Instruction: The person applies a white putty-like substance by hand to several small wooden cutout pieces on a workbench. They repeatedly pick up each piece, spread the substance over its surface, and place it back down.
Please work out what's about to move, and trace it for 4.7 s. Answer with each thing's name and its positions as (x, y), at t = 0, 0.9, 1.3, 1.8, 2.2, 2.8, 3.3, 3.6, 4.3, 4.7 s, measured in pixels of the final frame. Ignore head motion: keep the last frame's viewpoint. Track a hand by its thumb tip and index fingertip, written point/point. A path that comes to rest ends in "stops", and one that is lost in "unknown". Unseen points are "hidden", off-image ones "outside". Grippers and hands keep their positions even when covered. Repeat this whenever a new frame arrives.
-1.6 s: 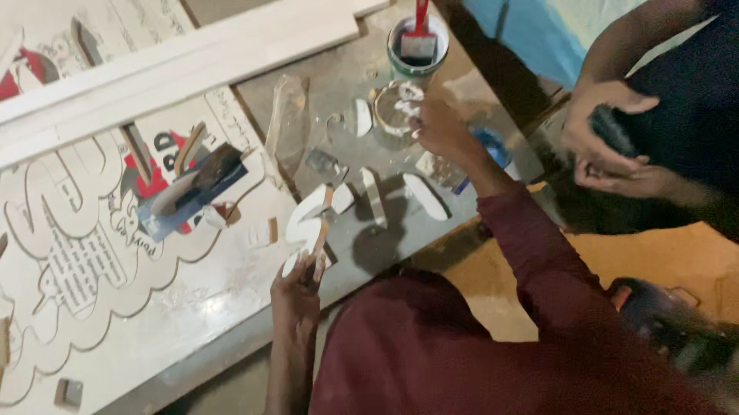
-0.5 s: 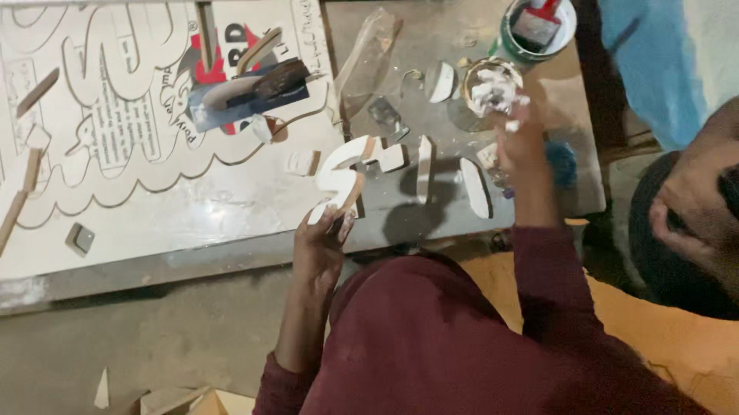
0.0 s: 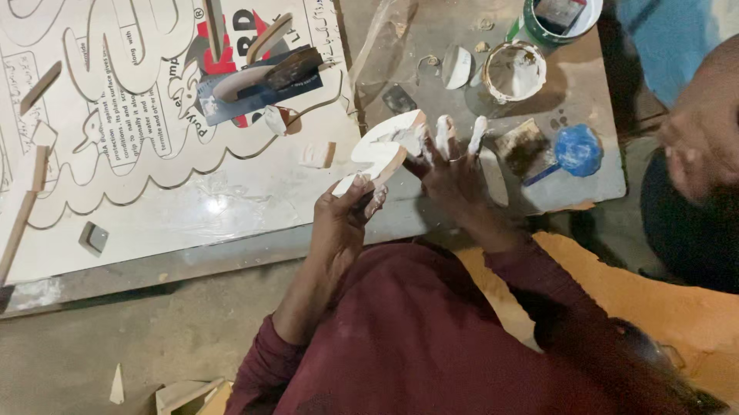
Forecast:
white S-shaped wooden cutout: (379, 152) (367, 142) (385, 161) (395, 168) (392, 164) (385, 155) (385, 161) (370, 161) (374, 148) (387, 155)
left hand: (358, 178)/(366, 174) (351, 174)/(354, 165) (367, 195)/(364, 177) (368, 199)/(375, 181) (364, 193)/(374, 176) (360, 189)/(369, 171) (354, 189)/(364, 178) (342, 192)/(350, 180) (339, 181)/(343, 159) (351, 180)/(365, 172)
right hand: (427, 175)/(409, 153) (421, 168)/(404, 156) (420, 173)/(407, 141) (400, 199)/(421, 152) (402, 198)/(418, 156) (406, 193)/(433, 156) (429, 163)/(451, 135) (419, 167)/(438, 133) (417, 183)/(462, 135) (418, 189)/(479, 129)

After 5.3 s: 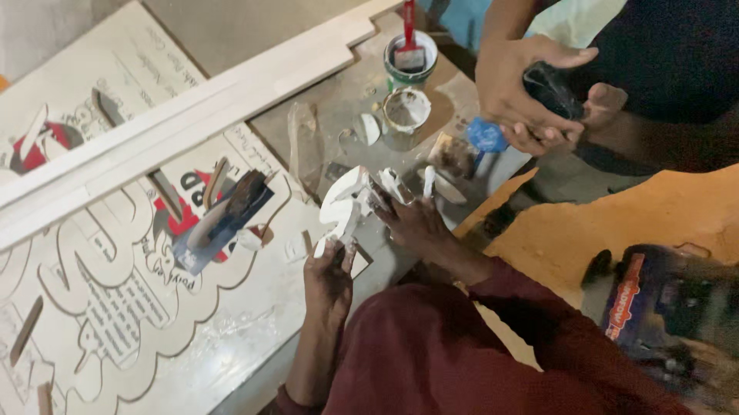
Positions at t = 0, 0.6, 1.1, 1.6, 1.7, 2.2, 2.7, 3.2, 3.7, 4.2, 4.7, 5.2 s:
white S-shaped wooden cutout: (343, 207) (347, 222) (347, 260) (347, 283) (349, 281) (367, 264) (357, 217) (365, 190) (390, 206) (377, 205) (366, 208) (364, 218)
left hand: (328, 243)/(330, 236) (335, 254)/(338, 240) (337, 297)/(332, 272) (327, 327)/(327, 296) (327, 326)/(327, 298) (345, 312)/(343, 286) (353, 260)/(345, 236) (374, 231)/(354, 213) (385, 244)/(371, 228) (371, 255)/(359, 230) (354, 253)/(346, 246) (372, 251)/(354, 236)
right hand: (396, 221)/(371, 198) (400, 226)/(397, 198) (405, 271)/(423, 222) (393, 286)/(398, 225) (393, 283)/(397, 227) (407, 241)/(400, 212) (417, 223)/(399, 180) (426, 202)/(431, 150) (419, 210)/(415, 150) (425, 201)/(409, 157) (414, 191)/(400, 174) (390, 243)/(378, 174)

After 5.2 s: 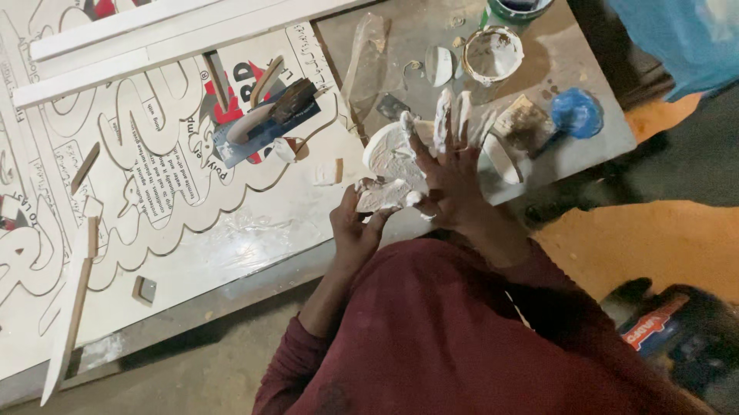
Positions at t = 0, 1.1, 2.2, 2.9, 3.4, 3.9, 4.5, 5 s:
white S-shaped wooden cutout: (393, 168) (419, 160) (415, 163) (415, 161) (360, 165) (328, 165) (312, 174) (314, 187)
left hand: (390, 204)/(376, 183) (427, 197)/(410, 179) (421, 200)/(402, 184) (417, 199)/(399, 180) (358, 203)/(353, 187) (328, 216)/(320, 189) (315, 224)/(305, 204) (313, 241)/(308, 220)
right hand: (409, 203)/(421, 126) (443, 186)/(430, 130) (465, 186)/(451, 132) (451, 210)/(435, 165) (401, 241)/(396, 200) (336, 268)/(333, 210) (331, 275)/(322, 224) (338, 240)/(330, 189)

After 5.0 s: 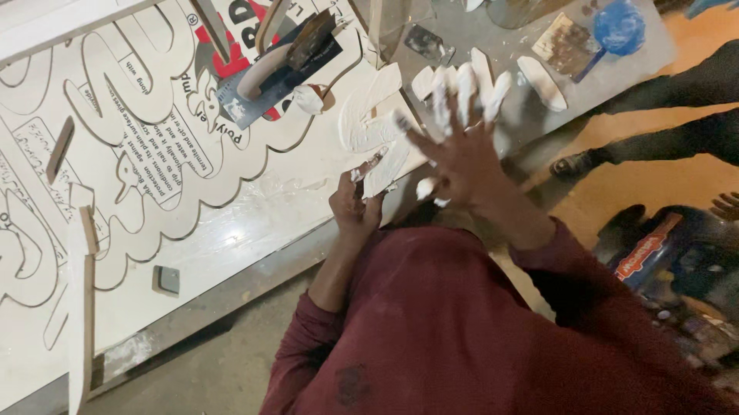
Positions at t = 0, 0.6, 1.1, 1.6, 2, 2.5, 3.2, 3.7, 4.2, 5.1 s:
white S-shaped wooden cutout: (373, 124) (367, 127) (347, 117) (344, 113) (355, 132) (377, 121) (399, 106) (398, 101) (403, 139) (407, 104)
left hand: (377, 186)/(369, 163) (370, 189)/(362, 165) (363, 175)/(344, 154) (359, 178)/(343, 154) (348, 158)/(346, 147) (354, 157)/(356, 142) (372, 145)/(376, 145) (386, 145)/(389, 151) (416, 182)/(403, 162) (406, 152)/(399, 135)
right hand: (414, 178)/(402, 120) (438, 175)/(438, 108) (420, 208)/(413, 141) (406, 236)/(380, 179) (424, 190)/(425, 141) (409, 204)/(407, 147) (452, 160)/(446, 116) outside outside outside

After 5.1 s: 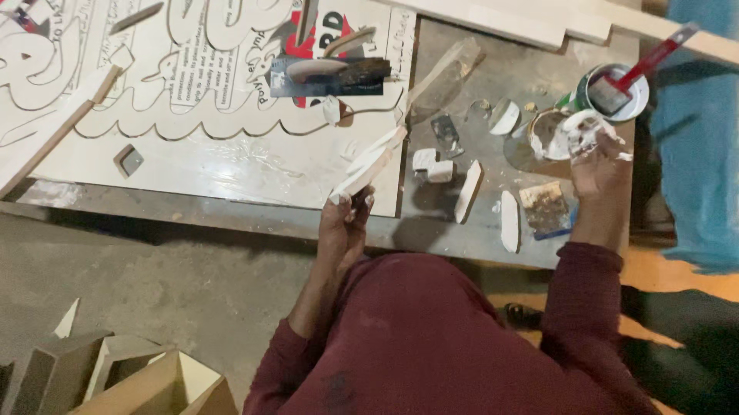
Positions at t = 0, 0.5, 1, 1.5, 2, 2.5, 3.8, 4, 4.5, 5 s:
white S-shaped wooden cutout: (369, 164) (390, 136) (393, 141) (390, 137) (390, 137) (396, 140) (414, 153) (424, 164) (408, 169) (398, 164)
left hand: (342, 195)/(352, 181) (360, 160)/(371, 148) (358, 164)/(371, 156) (352, 161)/(367, 149) (356, 159)/(367, 147) (363, 161)/(371, 155) (391, 196)/(393, 177) (392, 199)/(395, 197) (371, 201)/(376, 182) (353, 196)/(367, 173)
right hand: (604, 130)/(600, 113) (401, 185)/(401, 171) (395, 191)/(410, 154) (376, 215)/(392, 170) (399, 200)/(423, 149) (401, 195)/(422, 151) (450, 179)/(448, 169) (465, 181)/(461, 173) (541, 211)/(496, 139) (437, 199)/(457, 159)

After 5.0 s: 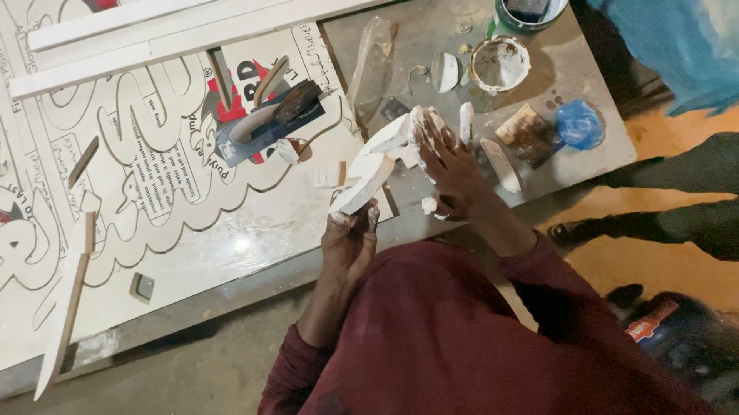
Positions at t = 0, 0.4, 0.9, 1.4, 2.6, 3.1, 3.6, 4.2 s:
white S-shaped wooden cutout: (371, 167) (372, 166) (387, 167) (400, 172) (418, 157) (436, 150) (423, 132) (419, 139)
left hand: (346, 219)/(348, 189) (342, 212)/(352, 191) (360, 212)/(369, 189) (375, 217)/(382, 200) (403, 199)/(405, 195) (418, 178)/(424, 172) (405, 165)/(409, 159) (416, 201)/(409, 177)
right hand: (423, 179)/(423, 132) (410, 211)/(406, 152) (442, 181)/(429, 118) (459, 177)/(441, 121) (445, 211)/(431, 165) (450, 185)/(441, 136) (451, 175)/(470, 126) (444, 168)/(441, 153)

